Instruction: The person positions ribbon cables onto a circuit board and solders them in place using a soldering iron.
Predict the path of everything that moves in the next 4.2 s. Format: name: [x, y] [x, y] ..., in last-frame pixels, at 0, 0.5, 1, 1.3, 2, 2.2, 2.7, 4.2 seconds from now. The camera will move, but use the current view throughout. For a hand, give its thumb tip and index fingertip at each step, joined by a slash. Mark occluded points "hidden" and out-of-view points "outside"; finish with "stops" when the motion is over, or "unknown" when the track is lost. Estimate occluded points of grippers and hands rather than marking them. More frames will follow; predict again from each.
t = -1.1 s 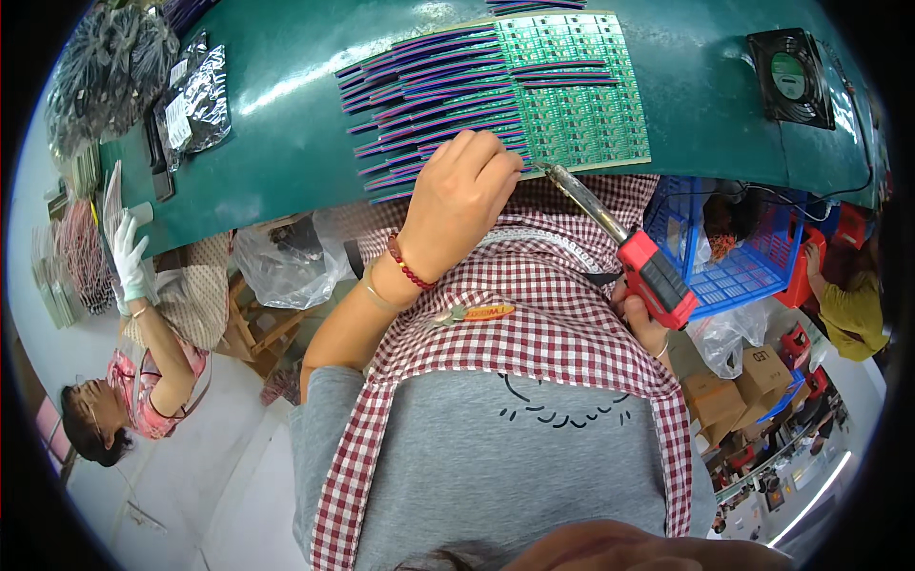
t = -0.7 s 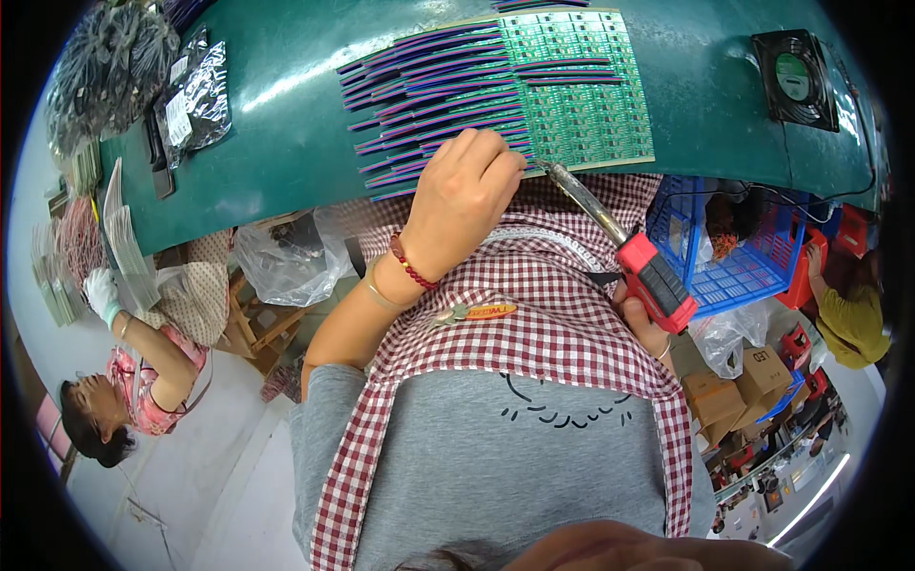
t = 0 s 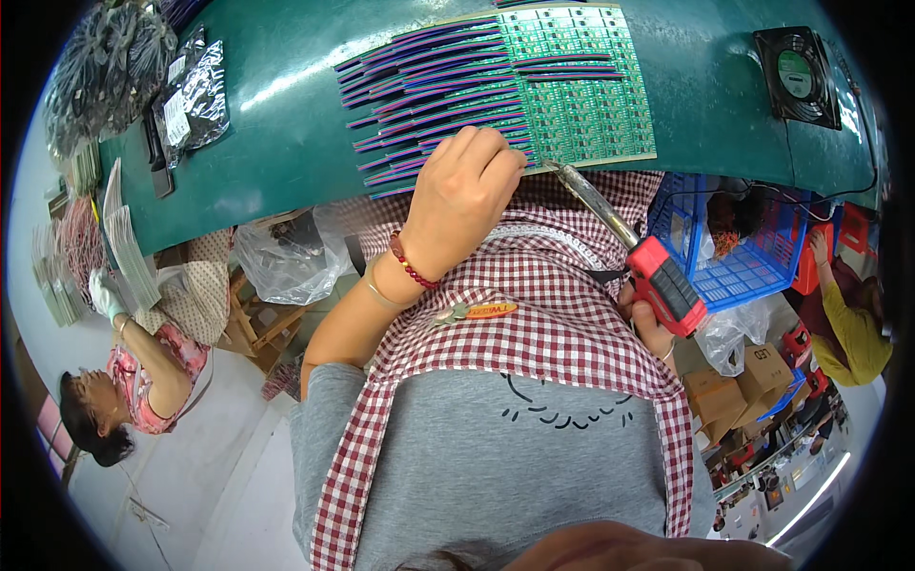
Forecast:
red soldering gun: [656, 274] [649, 274] [649, 272] [653, 278] [647, 278] [651, 274] [696, 264] [841, 186]
right hand: [627, 303]/[623, 291] [618, 303]/[619, 289] [621, 301]/[622, 286] [625, 305]/[623, 292] [619, 306]/[618, 292] [621, 303]/[620, 289] [669, 300]/[657, 255] [836, 174]/[819, 162]

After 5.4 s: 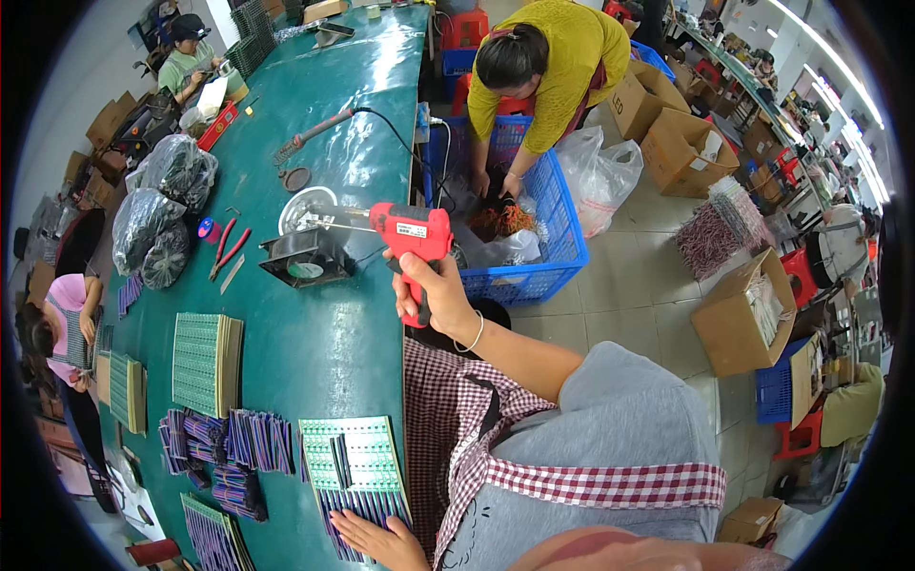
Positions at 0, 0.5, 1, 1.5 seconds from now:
red soldering gun: [407, 233] [413, 232] [360, 334] [366, 353]
left hand: [394, 512]/[342, 509] [395, 525]/[354, 513] [308, 440]/[299, 440] [301, 444]/[296, 446]
right hand: [405, 255]/[387, 255] [417, 253]/[390, 258] [375, 359]/[359, 359] [379, 372]/[367, 374]

